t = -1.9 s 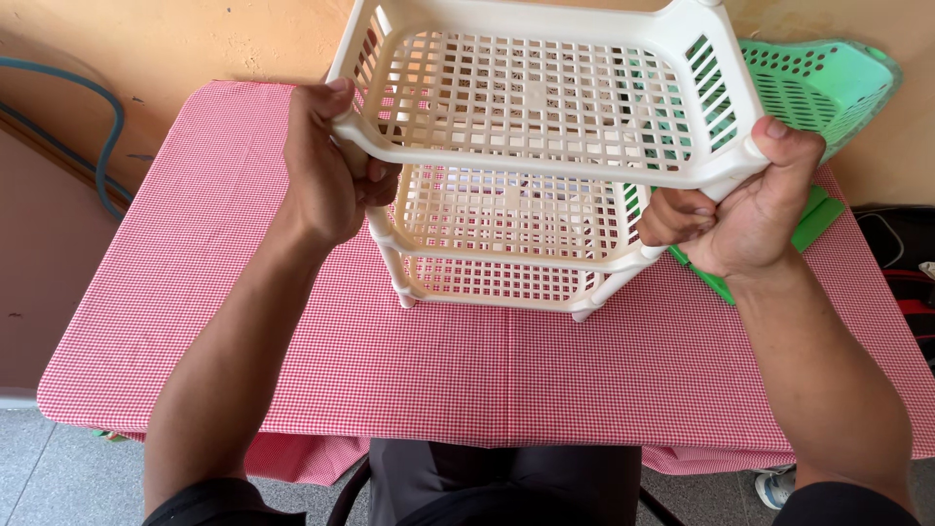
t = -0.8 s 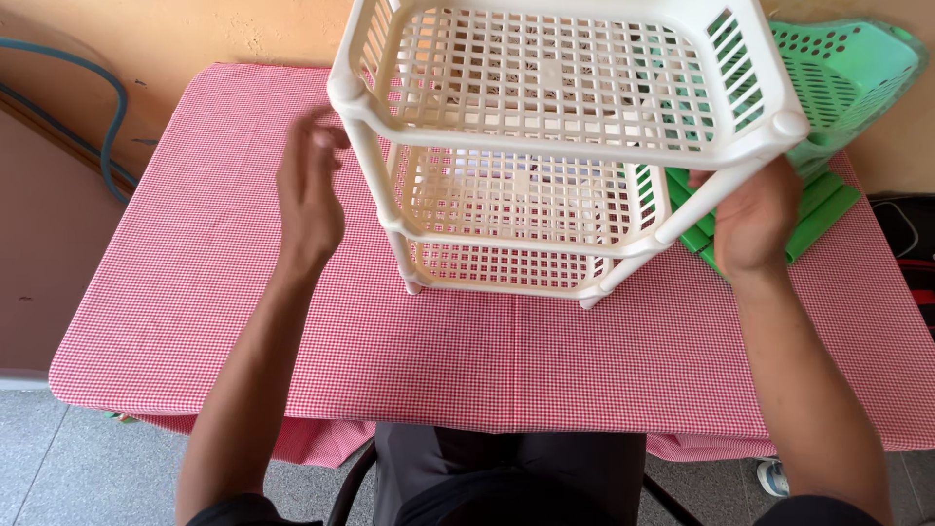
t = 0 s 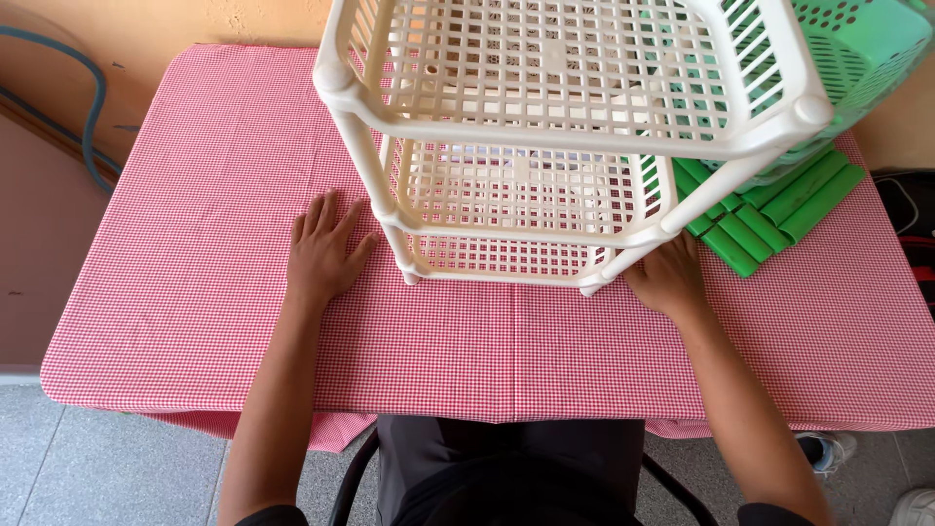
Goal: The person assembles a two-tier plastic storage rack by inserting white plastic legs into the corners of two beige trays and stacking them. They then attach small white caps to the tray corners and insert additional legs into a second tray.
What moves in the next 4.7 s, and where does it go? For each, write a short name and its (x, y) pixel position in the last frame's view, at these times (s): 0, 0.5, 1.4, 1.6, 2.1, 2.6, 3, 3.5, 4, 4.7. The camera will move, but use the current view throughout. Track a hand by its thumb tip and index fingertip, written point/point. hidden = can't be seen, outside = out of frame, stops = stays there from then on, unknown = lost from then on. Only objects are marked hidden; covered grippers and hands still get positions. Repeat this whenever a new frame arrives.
white three-tier plastic rack: (529, 164) (529, 164) (540, 76) (551, 84) (589, 127) (590, 138) (508, 142) (445, 150) (469, 113) (498, 106)
left hand: (375, 235)/(356, 198) (358, 228)/(367, 198) (371, 169)/(390, 125) (377, 174)/(394, 136) (446, 233)/(437, 200) (443, 218)/(430, 184) (404, 189)/(393, 170) (399, 194)/(392, 179) (396, 187)/(392, 174) (457, 268)/(464, 262)
right hand: (618, 258)/(623, 229) (650, 246)/(641, 215) (658, 189)/(673, 164) (657, 186)/(671, 166) (636, 180)/(646, 167) (645, 178)/(655, 163) (642, 178)/(656, 164) (632, 188)/(640, 178) (662, 160)/(683, 150) (695, 82)/(712, 51)

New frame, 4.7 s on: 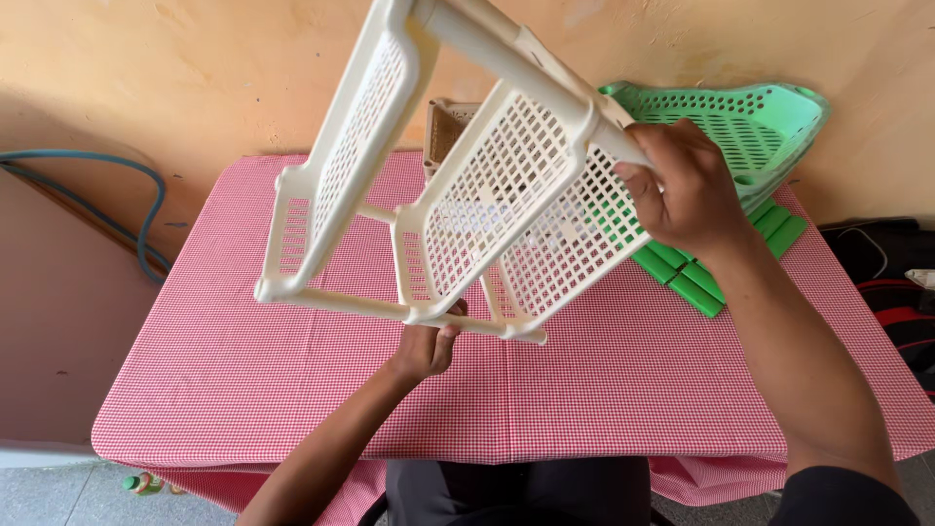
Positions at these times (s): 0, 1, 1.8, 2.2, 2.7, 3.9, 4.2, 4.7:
white three-tier plastic rack: (475, 190) (503, 180) (272, 120) (281, 129) (286, 128) (279, 133) stops
left hand: (454, 324)/(461, 320) (437, 278)/(418, 271) (178, 153)/(180, 158) (202, 163)/(200, 169) (209, 164)/(201, 163) (464, 310)/(454, 273) (461, 308)/(452, 272) (419, 199)/(410, 183)
right hand: (618, 164)/(628, 142) (618, 216)/(610, 205) (360, 148)/(362, 129) (362, 161)/(364, 143) (364, 171)/(372, 142) (562, 321)/(568, 281) (566, 311)/(572, 277) (597, 210)/(598, 202)

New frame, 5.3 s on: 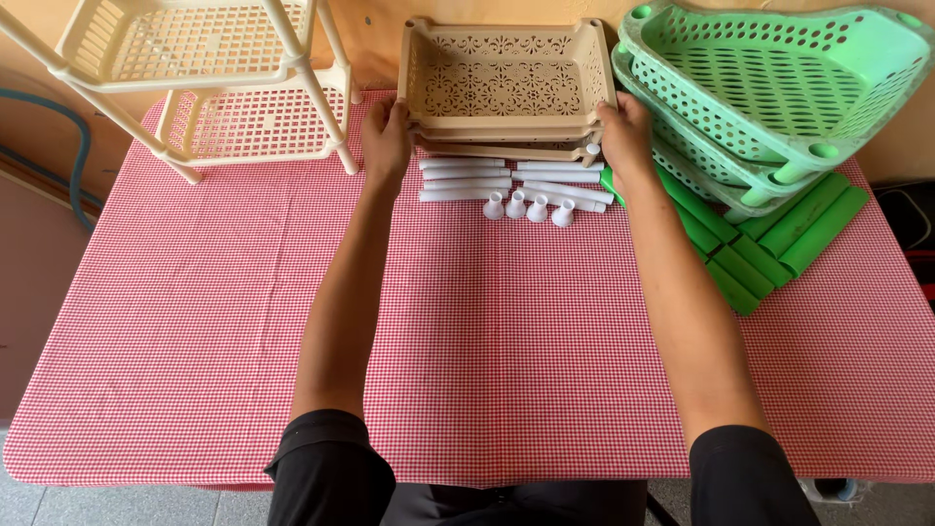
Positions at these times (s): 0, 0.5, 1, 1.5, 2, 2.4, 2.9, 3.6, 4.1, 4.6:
beige floral-pattern tray: (505, 80) (498, 69) (501, 200) (507, 293) (504, 274) (499, 295) (496, 308) (503, 296) stops
beige floral-pattern tray: (505, 110) (499, 94) (502, 170) (505, 251) (505, 231) (496, 250) (481, 259) (486, 248) (477, 258) (477, 260)
left hand: (398, 96)/(411, 99) (383, 106)/(397, 101) (392, 269)/(386, 258) (392, 330)/(394, 309) (338, 267)/(340, 224) (357, 244)/(367, 225) (362, 276)/(381, 266) (383, 279)/(386, 273) (384, 291)/(390, 281) (386, 296)/(390, 286)
right hand: (603, 103)/(594, 101) (610, 103)/(609, 87) (608, 245)/(615, 224) (598, 305)/(603, 290) (603, 307)/(607, 297) (625, 293)/(635, 276) (377, 346)/(396, 284) (437, 301)/(448, 267) (655, 158)/(640, 176) (664, 169)/(648, 178)

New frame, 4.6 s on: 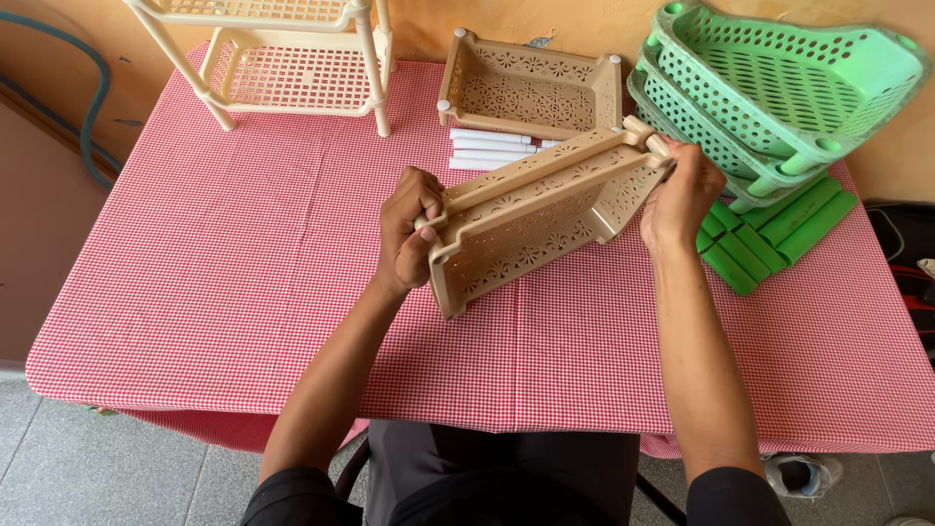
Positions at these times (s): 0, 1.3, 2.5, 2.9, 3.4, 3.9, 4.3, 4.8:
beige floral-pattern tray: (544, 228) (537, 223) (512, 202) (508, 216) (498, 223) (503, 236) (495, 234) (392, 211)
beige floral-pattern tray: (532, 178) (528, 169) (502, 155) (502, 168) (499, 164) (507, 167) (520, 149) (705, 103)
left hand: (427, 226)/(425, 224) (418, 210)/(422, 215) (401, 248)/(390, 242) (389, 246)/(375, 231) (391, 248)/(382, 236) (385, 249)/(374, 234) (372, 251)/(365, 250) (315, 247)/(287, 238)
right hand: (680, 147)/(664, 154) (607, 224)/(607, 221) (581, 240)/(584, 230) (578, 249)/(581, 241) (611, 252)/(593, 239) (612, 240)/(609, 215) (642, 243)/(643, 223) (719, 231)/(735, 216)

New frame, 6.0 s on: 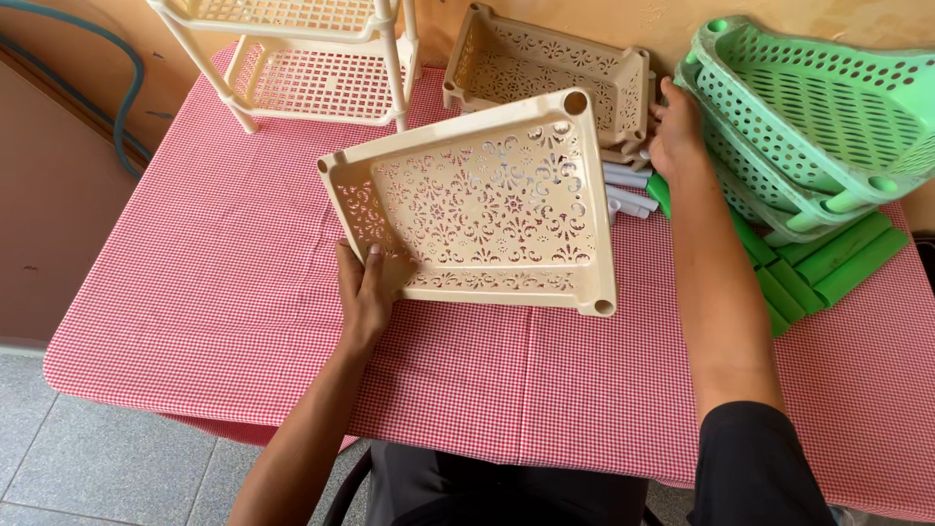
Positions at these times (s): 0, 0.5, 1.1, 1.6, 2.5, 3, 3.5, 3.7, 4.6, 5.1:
beige floral-pattern tray: (479, 207) (504, 228) (680, 282) (565, 291) (559, 289) stops
small white plastic foot cap: (610, 217) (610, 217) (610, 217) (610, 217) (610, 217) (616, 215) (609, 206) (519, 239) (466, 210) (468, 212)
left hand: (374, 248)/(368, 232) (393, 256)/(398, 251) (544, 307)/(542, 285) (475, 240)/(505, 251) (484, 260)/(466, 216) (487, 260)/(467, 218) (485, 255)/(466, 212) (491, 265)/(483, 225) (458, 225)/(462, 199) (463, 229)/(463, 194)
right hand: (670, 84)/(665, 84) (602, 291)/(591, 238) (622, 383)/(632, 282) (603, 390)/(606, 263) (564, 330)/(540, 244) (624, 212)/(630, 191) (602, 214)/(605, 205) (536, 243)/(533, 238) (547, 237)/(551, 222) (536, 247)/(542, 234)

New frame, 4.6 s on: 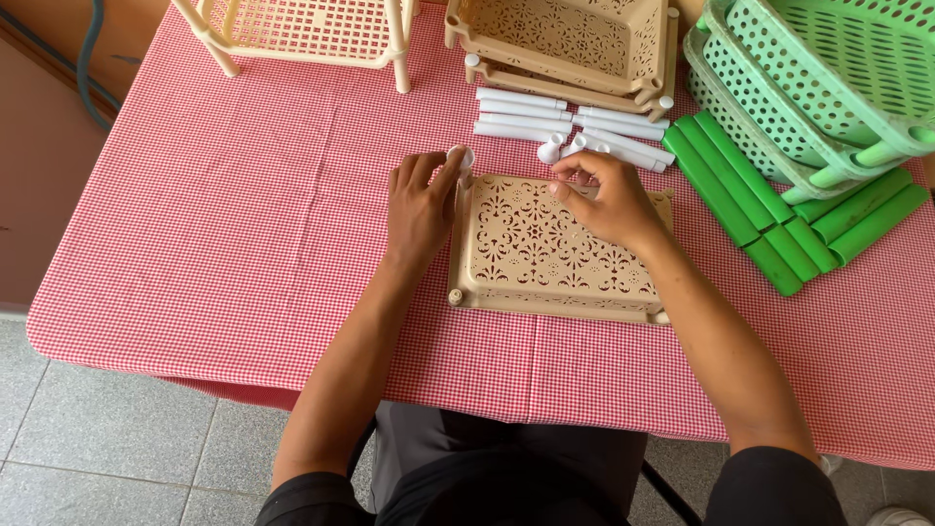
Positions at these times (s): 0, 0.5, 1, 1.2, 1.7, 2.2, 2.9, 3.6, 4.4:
small white plastic foot cap: (599, 150) (599, 150) (599, 150) (599, 150) (599, 150) (567, 147) (688, 138) (677, 159) (664, 169)
left hand: (454, 178)/(458, 149) (459, 182)/(459, 144) (466, 171)/(465, 140) (467, 173)/(466, 140) (463, 170)/(456, 135) (485, 208)/(460, 172) (466, 186)/(448, 164) (461, 187)/(439, 165) (462, 187)/(439, 158)
right hand: (550, 189)/(554, 173) (538, 201)/(544, 187) (538, 202)/(543, 187) (539, 201)/(544, 186) (552, 188)/(559, 165) (548, 156)/(554, 131) (674, 143)/(680, 122) (655, 170)/(663, 143) (652, 179)/(651, 154)

